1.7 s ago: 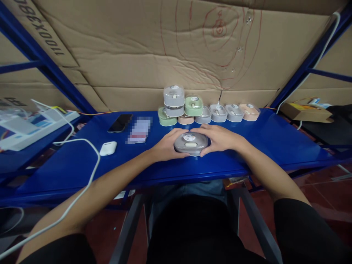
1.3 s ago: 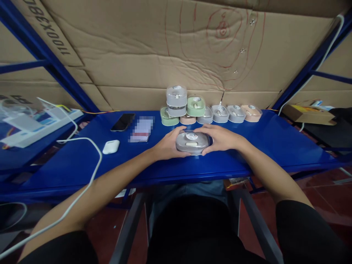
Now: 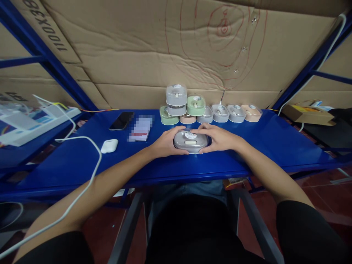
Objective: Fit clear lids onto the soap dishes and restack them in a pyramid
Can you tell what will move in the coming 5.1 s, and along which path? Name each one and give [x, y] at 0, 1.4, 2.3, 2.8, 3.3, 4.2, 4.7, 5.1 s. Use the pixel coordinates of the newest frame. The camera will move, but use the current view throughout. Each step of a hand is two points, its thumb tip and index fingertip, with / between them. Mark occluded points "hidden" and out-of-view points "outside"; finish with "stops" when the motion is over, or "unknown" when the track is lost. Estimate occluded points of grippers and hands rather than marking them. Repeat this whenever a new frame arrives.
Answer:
grey soap dish with clear lid: [191, 141] [200, 132] [247, 104] [251, 105] stops
grey soap dish: [177, 97] [177, 97] [177, 97] [177, 97] [172, 95] [187, 125] [188, 141] [188, 144]
clear plastic lid: [177, 91] [177, 91] [177, 91] [177, 91] [172, 89] [187, 117] [188, 137] [194, 131]
left hand: [188, 154]/[187, 129] [186, 145]/[183, 121] [185, 141]/[185, 127] [185, 141]/[185, 128] [185, 141]/[186, 131] [176, 129]/[178, 118] [184, 151]/[186, 126] [185, 154]/[185, 124]
right hand: [199, 154]/[188, 132] [205, 145]/[196, 121] [241, 107]/[258, 100] [226, 105]/[237, 91] [159, 93]/[175, 78] [194, 130]/[189, 115] [192, 155]/[184, 129] [196, 143]/[191, 124]

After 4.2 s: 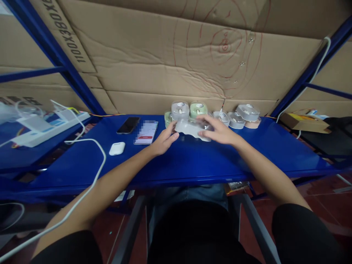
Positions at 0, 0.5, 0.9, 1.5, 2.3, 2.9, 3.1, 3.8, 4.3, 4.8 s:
grey soap dish: [191, 130] [191, 146] [191, 148] [193, 146] [181, 132] [188, 135] [192, 143] [193, 143] [191, 141] [194, 144]
clear plastic lid: [191, 122] [191, 141] [197, 136] [211, 117] [209, 128] stops
left hand: [180, 134]/[182, 123] [187, 155]/[189, 131] [188, 157]/[188, 129] [189, 154]/[191, 148] [180, 133]/[175, 136] [185, 143]/[180, 140] [189, 153]/[186, 146] [191, 155]/[191, 135] [191, 153]/[188, 132] [194, 155]/[191, 135]
right hand: [197, 135]/[192, 121] [195, 159]/[187, 134] [198, 147]/[194, 129] [211, 123]/[213, 114] [208, 135]/[210, 128] [208, 140]/[209, 130] stops

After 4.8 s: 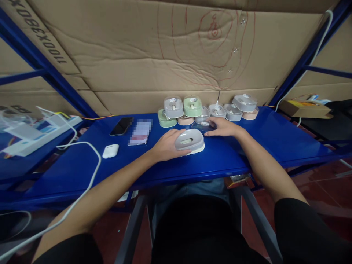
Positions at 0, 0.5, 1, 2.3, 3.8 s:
grey soap dish: [189, 140] [190, 141] [191, 142] [189, 143] [224, 104]
clear plastic lid: [205, 125] [204, 125] [204, 126] [189, 138] [224, 99]
left hand: [190, 152]/[186, 132] [190, 153]/[190, 135] [189, 154]/[190, 137] [184, 157]/[183, 125] [182, 144]/[181, 126]
right hand: [203, 135]/[205, 127] [203, 136]/[205, 127] [203, 136]/[204, 125] [196, 154]/[186, 132] [219, 104]/[233, 96]

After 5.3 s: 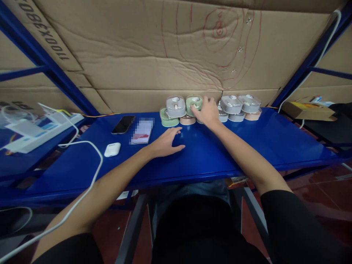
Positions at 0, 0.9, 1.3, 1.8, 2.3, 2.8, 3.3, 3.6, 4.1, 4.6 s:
green soap dish: [194, 106] [191, 129] [189, 143] [191, 142] [179, 127] [176, 129] [177, 124] [189, 138] [191, 145] [194, 141]
clear plastic lid: [194, 101] [193, 121] [192, 131] [210, 114] [207, 114] [203, 122] [205, 117] [213, 111] [210, 112] [201, 118]
cream soap dish base: hidden hidden hidden [190, 147] [190, 147] [190, 147] [190, 147] [190, 147] [194, 156] [197, 151]
left hand: [184, 146]/[183, 129] [184, 139]/[180, 121] [186, 152]/[183, 123] [188, 154]/[189, 144] [180, 134]/[175, 131] [179, 132]/[172, 133] [178, 130]/[172, 130] [186, 146]/[186, 139] [186, 158]/[186, 146] [189, 153]/[188, 129]
right hand: [191, 106]/[202, 99] [201, 129]/[195, 117] [198, 142]/[189, 128] [215, 115]/[210, 108] [212, 117]/[208, 113] [209, 122]/[209, 122] [210, 117]/[210, 118] [214, 107]/[214, 107] [212, 110]/[212, 110] [206, 119]/[202, 114]

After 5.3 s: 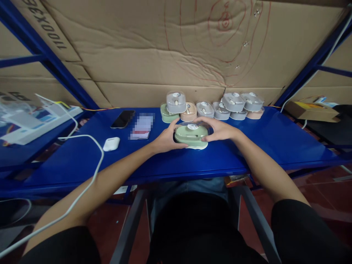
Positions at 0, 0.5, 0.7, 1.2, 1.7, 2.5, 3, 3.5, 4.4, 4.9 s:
green soap dish: [191, 136] [192, 137] [192, 137] [190, 137] [202, 113] [251, 79] [249, 91] stops
clear plastic lid: [193, 130] [192, 133] [192, 133] [191, 133] [205, 109] [251, 75] [250, 86] stops
grey soap dish: [205, 111] [205, 111] [205, 111] [205, 111] [205, 111] [205, 111] [205, 111] [205, 111] [209, 128] [191, 137]
clear plastic lid: [205, 106] [205, 106] [205, 106] [205, 106] [205, 106] [205, 106] [205, 106] [205, 106] [208, 121] [191, 133]
left hand: [187, 148]/[183, 117] [188, 149]/[184, 117] [188, 150]/[185, 118] [186, 149]/[185, 119] [179, 128]/[173, 110] [180, 131]/[178, 121] [181, 132]/[179, 122] [181, 133]/[179, 123] [182, 134]/[181, 124] [186, 151]/[186, 123]
right hand: [201, 141]/[191, 124] [201, 145]/[188, 128] [197, 147]/[186, 129] [196, 151]/[183, 127] [203, 126]/[202, 104] [242, 87]/[260, 76] [243, 94]/[262, 86] [209, 104]/[213, 92] [195, 127]/[205, 116] [194, 150]/[185, 126]

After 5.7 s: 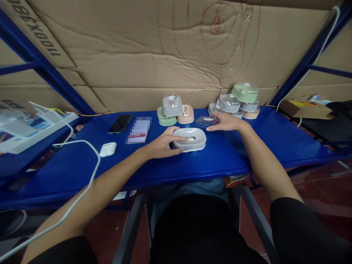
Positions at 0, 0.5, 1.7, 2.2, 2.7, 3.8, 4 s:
grey soap dish: [190, 138] [173, 121] [190, 138] [188, 139] [189, 141] [202, 123] [204, 119]
clear plastic lid: [207, 122] [207, 124] [207, 123] [205, 116] [189, 136] [202, 118] [204, 115]
left hand: [182, 151]/[189, 141] [173, 131]/[172, 125] [186, 150]/[189, 137] [186, 151]/[184, 127] [187, 154]/[183, 123] [180, 138]/[177, 126] [180, 138]/[177, 126]
right hand: [206, 130]/[208, 118] [205, 133]/[207, 118] [206, 132]/[208, 118] [202, 129]/[204, 111] [192, 152]/[185, 129] [196, 140]/[203, 139] [195, 137]/[197, 133]

